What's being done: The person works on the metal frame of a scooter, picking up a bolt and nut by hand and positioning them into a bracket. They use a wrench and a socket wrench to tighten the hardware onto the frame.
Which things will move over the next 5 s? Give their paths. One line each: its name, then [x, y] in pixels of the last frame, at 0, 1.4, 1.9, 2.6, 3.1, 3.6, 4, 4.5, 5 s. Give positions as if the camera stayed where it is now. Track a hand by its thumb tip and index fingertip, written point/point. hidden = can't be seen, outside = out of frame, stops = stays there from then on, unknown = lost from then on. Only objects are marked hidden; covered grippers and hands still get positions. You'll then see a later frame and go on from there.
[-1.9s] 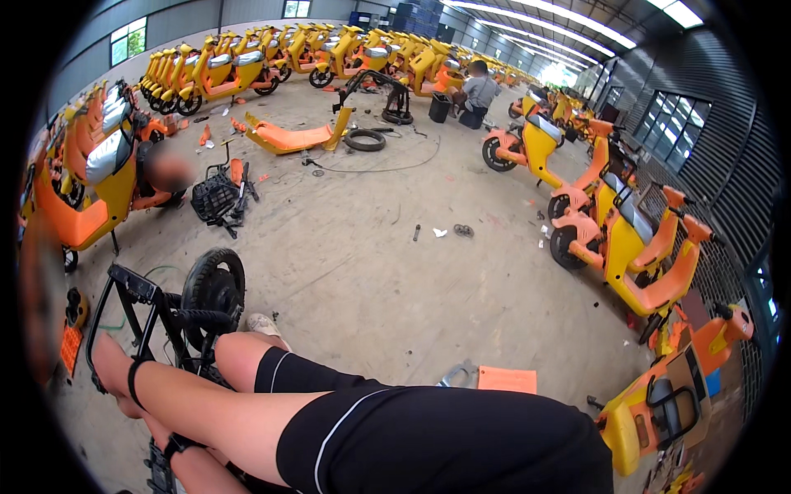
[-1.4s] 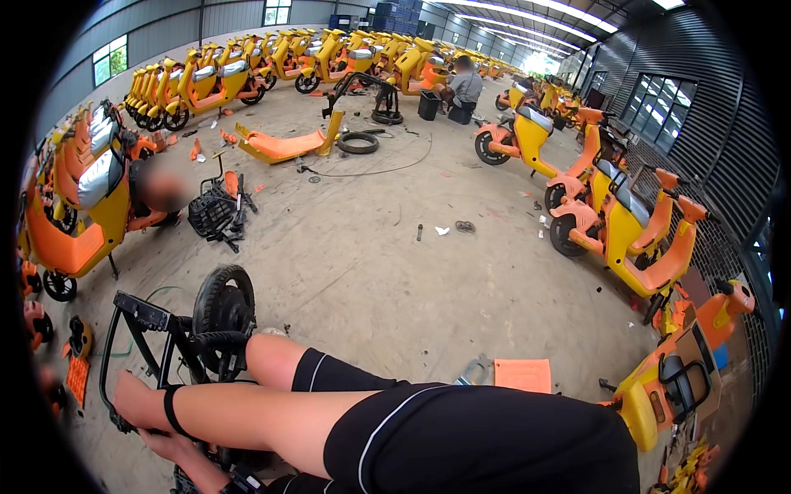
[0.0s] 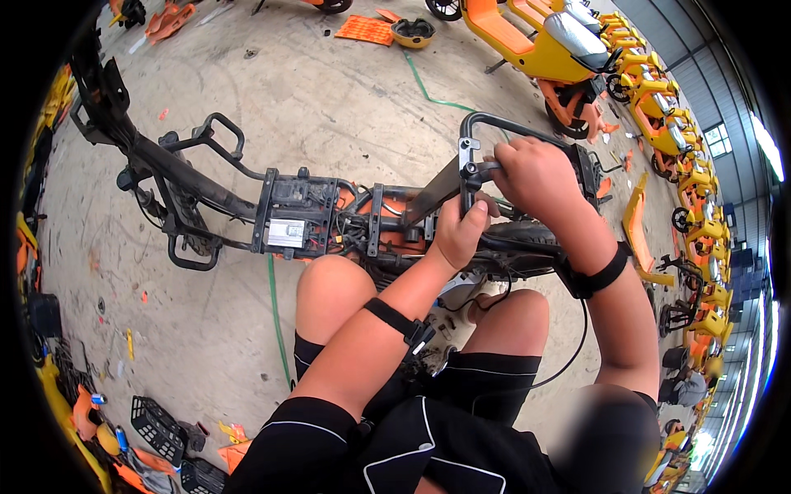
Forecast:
dark offset ring wrench: [494, 167] [493, 154] [481, 147] [486, 151] [488, 154] [487, 166] [493, 160] [487, 165] hidden
left hand: [484, 203]/[495, 216] [477, 190]/[483, 198] [459, 176]/[452, 178] [462, 181]/[455, 180] [468, 186]/[459, 183] [484, 187]/[464, 185] [482, 179]/[463, 179] [468, 186]/[454, 181] [455, 182]/[448, 221]
right hand: [498, 168]/[511, 166] [486, 150]/[512, 165] [497, 133]/[501, 142] [503, 147]/[500, 145] [508, 152]/[507, 150] [511, 180]/[507, 169] [512, 176]/[507, 166] [498, 160]/[506, 164] [540, 271]/[542, 274]

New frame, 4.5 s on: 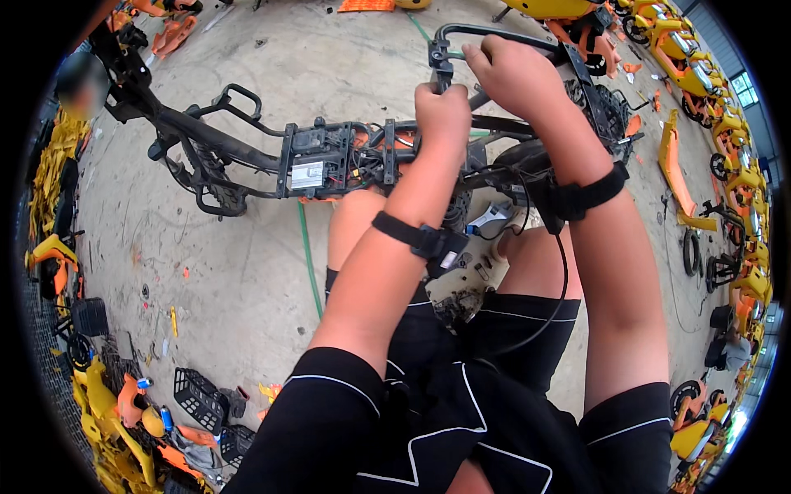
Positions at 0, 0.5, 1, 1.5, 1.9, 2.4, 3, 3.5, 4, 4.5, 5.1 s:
dark offset ring wrench: [462, 56] hidden hidden hidden hidden hidden [492, 69] [492, 69] [490, 75] [511, 74] [505, 66]
red-handled ratchet socket wrench: hidden [485, 280] [485, 280] [485, 280] [485, 280] [507, 267] [492, 253] [561, 207] [580, 193] [612, 134] [623, 49]
left hand: [457, 87]/[447, 88] [435, 76]/[439, 115] [501, 170]/[491, 194] [483, 195]/[473, 188] [465, 210]/[464, 196] [455, 225]/[448, 211] [479, 215]/[471, 206] [479, 79]/[476, 58] [516, 82]/[509, 79] [515, 73]/[499, 75] [500, 68]/[488, 69]
right hand: [470, 49]/[486, 58] [533, 138]/[539, 144] [461, 199]/[445, 215] [449, 255]/[449, 264] [459, 298]/[463, 302] [468, 316]/[471, 319] [471, 289]/[470, 294] [518, 252]/[509, 245] [599, 180]/[574, 157] [595, 120]/[592, 120] [594, 38]/[595, 37]

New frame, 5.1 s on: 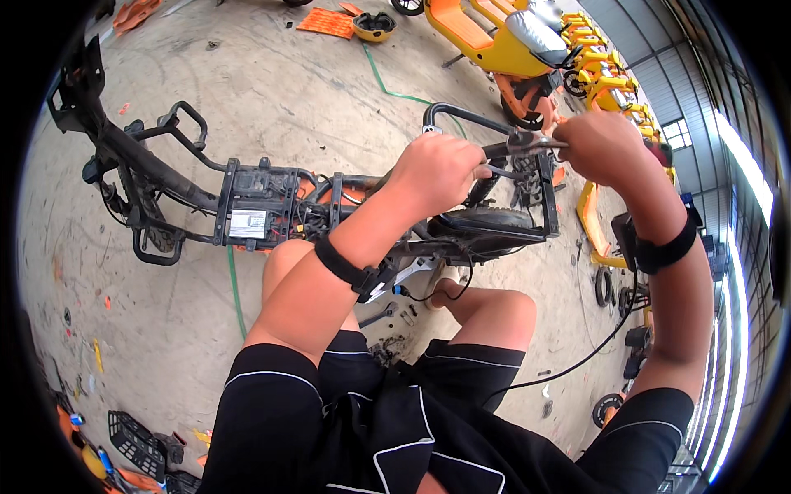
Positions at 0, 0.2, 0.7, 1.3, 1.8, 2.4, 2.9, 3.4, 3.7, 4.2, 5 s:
dark offset ring wrench: [487, 169] [486, 171] [488, 172] [483, 173] [486, 172] [487, 174] [486, 172] [484, 172] [485, 171] [483, 185] [401, 80]
red-handled ratchet socket wrench: [583, 147] [587, 167] [583, 165] [567, 167] [580, 149] [579, 170] [576, 135] [581, 170] [575, 151] [563, 195] [547, 170]
left hand: [482, 170]/[471, 169] [480, 171]/[471, 171] [482, 174]/[473, 171] [478, 174]/[468, 171] [482, 177]/[469, 171] [482, 178]/[470, 172] [482, 176]/[467, 171] [479, 175]/[462, 171] [481, 178]/[466, 172] [478, 184]/[467, 177] [407, 85]/[418, 92]
right hand: [573, 157]/[572, 152] [571, 169]/[571, 169] [566, 177]/[567, 177] [544, 184]/[542, 183] [558, 167]/[559, 167] [562, 182]/[563, 181] [552, 143]/[553, 142] [549, 173]/[554, 169] [548, 180]/[550, 177] [542, 201]/[545, 201] [542, 168]/[536, 154]

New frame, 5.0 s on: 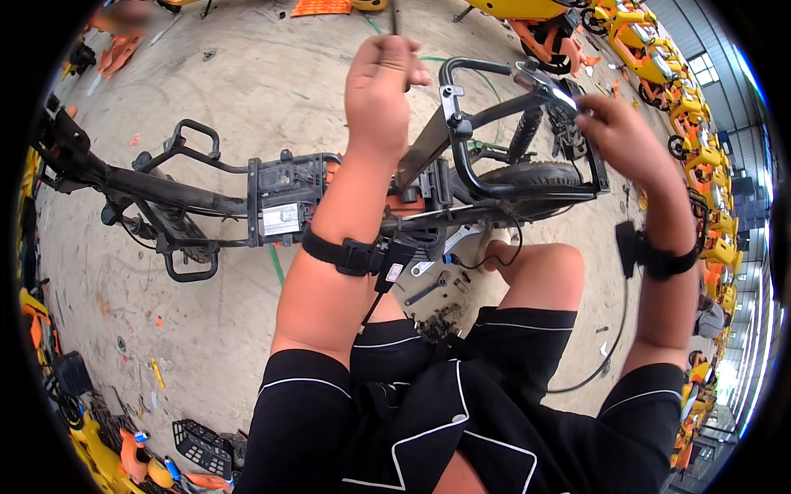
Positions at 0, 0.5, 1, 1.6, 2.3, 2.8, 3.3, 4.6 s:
dark offset ring wrench: [399, 43] [413, 72] [401, 84] [395, 129] [400, 125] [403, 150] [396, 155] [396, 148]
red-handled ratchet socket wrench: [586, 117] [565, 152] [560, 152] [569, 158] [543, 194] [557, 199] [487, 215] [385, 215]
left hand: [406, 48]/[422, 53] [421, 69]/[426, 55] [425, 80]/[413, 72] [428, 118]/[413, 106] [438, 121]/[430, 112] [434, 134]/[431, 126] [432, 137]/[433, 127] [421, 141]/[442, 125]
right hand: [582, 118]/[572, 103] [570, 129]/[547, 114] [564, 129]/[542, 114] [583, 133]/[562, 108] [550, 190]/[527, 143] [551, 187]/[529, 168] [460, 215]/[466, 249] [372, 238]/[388, 260]

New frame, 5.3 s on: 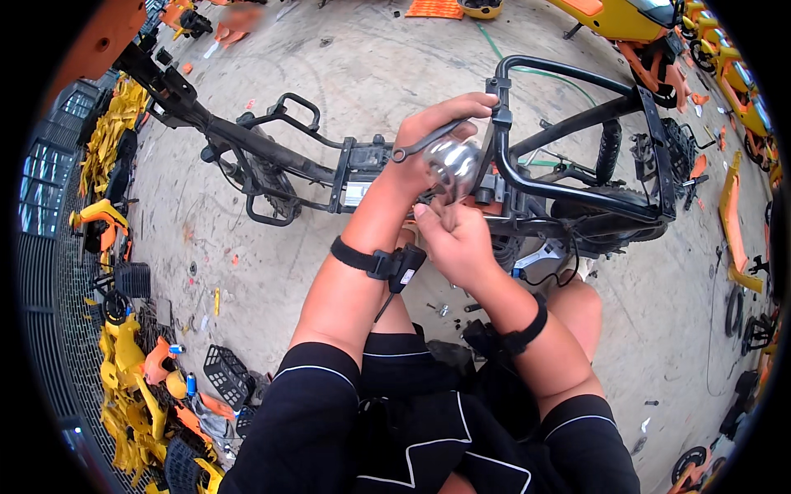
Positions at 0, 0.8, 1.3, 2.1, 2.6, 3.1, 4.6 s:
red-handled ratchet socket wrench: [445, 200] [446, 215] [542, 227] [476, 185] [449, 178] [463, 183] [450, 173]
left hand: [471, 130]/[484, 113] [475, 129]/[484, 113] [476, 131]/[483, 110] [410, 158]/[397, 139] [413, 149]/[401, 148] [417, 148]/[404, 157] [416, 146]/[399, 148]
right hand: [420, 209]/[430, 235] [415, 224]/[419, 241] [507, 220]/[493, 196] [445, 208]/[442, 205] [427, 194]/[418, 193] [428, 196]/[418, 197] [423, 188]/[414, 194]

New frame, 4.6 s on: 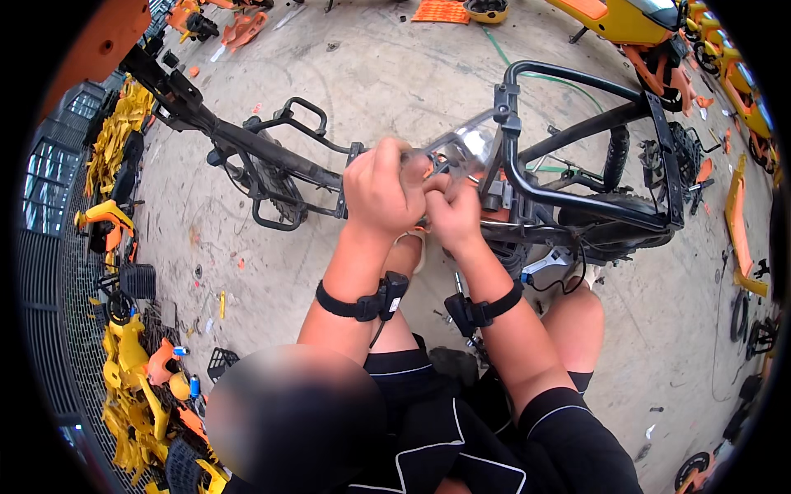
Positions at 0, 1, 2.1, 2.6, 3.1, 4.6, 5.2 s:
dark offset ring wrench: [447, 138] [454, 137] [453, 131] [452, 136] [418, 112] [464, 144] [477, 165]
red-handled ratchet socket wrench: [459, 180] [516, 231] [503, 258] [512, 262] [510, 269] [538, 253] [541, 240]
left hand: [425, 153]/[408, 155] [435, 139]/[437, 123] [430, 106]/[449, 93] [429, 109]/[462, 106] [362, 78]/[411, 73] [486, 103]/[501, 126] [499, 114]/[506, 138]
right hand: [432, 195]/[423, 201] [469, 225]/[455, 228] [493, 278]/[486, 274] [493, 274]/[494, 275] [502, 277]/[508, 276] [511, 249]/[509, 243] [510, 241]/[510, 237]

